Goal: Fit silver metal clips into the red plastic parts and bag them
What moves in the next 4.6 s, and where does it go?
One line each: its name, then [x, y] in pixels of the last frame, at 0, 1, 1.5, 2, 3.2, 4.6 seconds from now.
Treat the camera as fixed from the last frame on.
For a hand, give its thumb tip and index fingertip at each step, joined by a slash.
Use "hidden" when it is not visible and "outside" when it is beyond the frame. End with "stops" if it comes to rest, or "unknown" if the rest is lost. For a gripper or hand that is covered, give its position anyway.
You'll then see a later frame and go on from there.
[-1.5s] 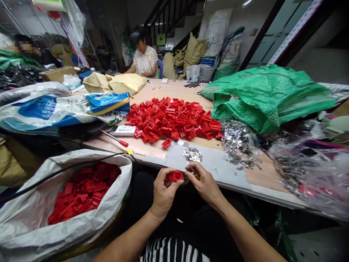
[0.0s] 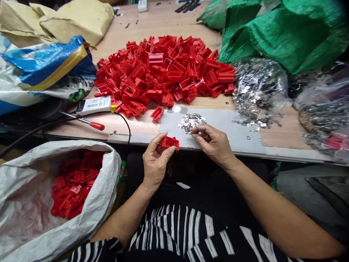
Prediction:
red plastic part: [170, 143] [181, 148] [187, 155] [175, 148] [177, 139] [178, 154]
small silver metal clip: [191, 132] [193, 150] [193, 163] [193, 140] [185, 142] hidden
left hand: [175, 147]/[167, 133] [181, 149]/[177, 133] [190, 158]/[188, 140] [186, 153]/[177, 140] [184, 144]/[185, 132] [173, 147]/[174, 150]
right hand: [194, 135]/[192, 131] [196, 150]/[194, 151] [196, 163]/[194, 166] [197, 149]/[190, 140] [192, 143]/[185, 144] [190, 154]/[179, 149]

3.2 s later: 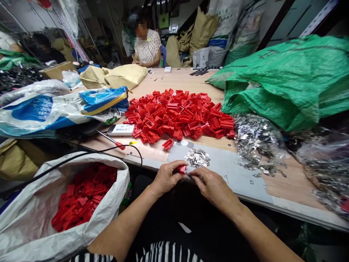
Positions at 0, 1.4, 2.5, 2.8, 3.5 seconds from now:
red plastic part: [182, 170] [181, 182] hidden hidden hidden
left hand: [187, 176]/[189, 164] [176, 175]/[178, 178] [163, 167]/[172, 165] [182, 179]/[181, 176] [190, 204]/[189, 204]
right hand: [195, 176]/[188, 176] [190, 184]/[182, 178] [228, 189]/[218, 184] unknown

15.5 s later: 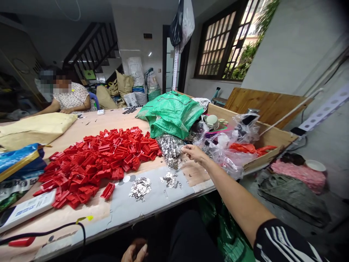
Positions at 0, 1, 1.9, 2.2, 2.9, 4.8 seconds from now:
right hand: [179, 148]/[182, 152] [179, 161]/[180, 163] [187, 165]/[185, 166] [178, 165]/[180, 164] [167, 169]/[165, 169] [167, 162]/[167, 155]

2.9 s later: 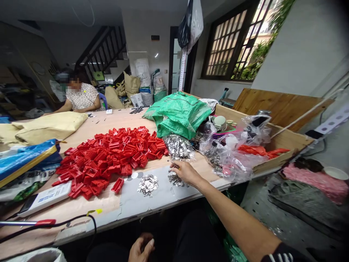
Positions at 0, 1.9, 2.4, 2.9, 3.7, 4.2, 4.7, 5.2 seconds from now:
handful of silver metal clips: [177, 179] [177, 179] [177, 179] [177, 179] [171, 174] [170, 176] [171, 177] [174, 176]
right hand: [174, 168]/[172, 168] [174, 162]/[174, 154] [179, 157]/[180, 154] [180, 157]/[183, 154] [170, 179]/[166, 170] [172, 175]/[167, 171] [175, 171]/[171, 168] [179, 166]/[176, 167]

